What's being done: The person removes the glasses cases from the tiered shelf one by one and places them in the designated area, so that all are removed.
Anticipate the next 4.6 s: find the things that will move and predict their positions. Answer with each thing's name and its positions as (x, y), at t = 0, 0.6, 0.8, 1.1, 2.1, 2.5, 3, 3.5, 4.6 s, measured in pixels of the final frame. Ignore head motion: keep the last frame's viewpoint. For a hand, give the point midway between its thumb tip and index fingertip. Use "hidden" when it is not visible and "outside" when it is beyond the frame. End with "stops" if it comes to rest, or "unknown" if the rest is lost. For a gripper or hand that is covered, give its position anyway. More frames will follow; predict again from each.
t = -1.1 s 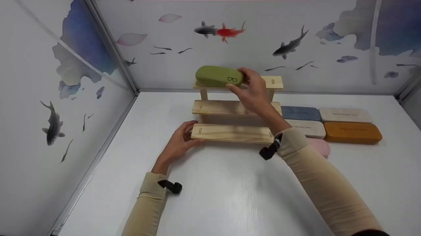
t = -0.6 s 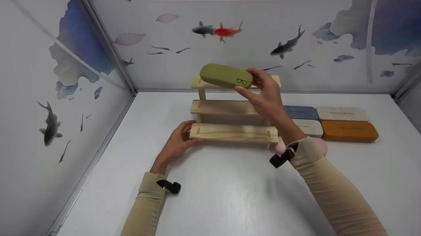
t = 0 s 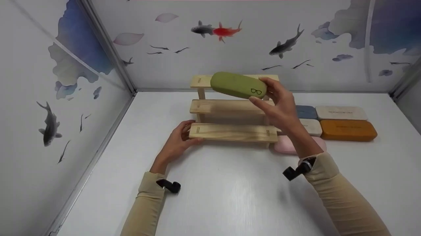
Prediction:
olive green glasses case: (238, 85) (258, 97) (267, 103) (277, 105) (311, 119) (322, 126) (335, 132) (353, 140) (355, 149)
right hand: (257, 90) (278, 102) (288, 107) (298, 110) (332, 123) (344, 129) (355, 135) (372, 142) (373, 146)

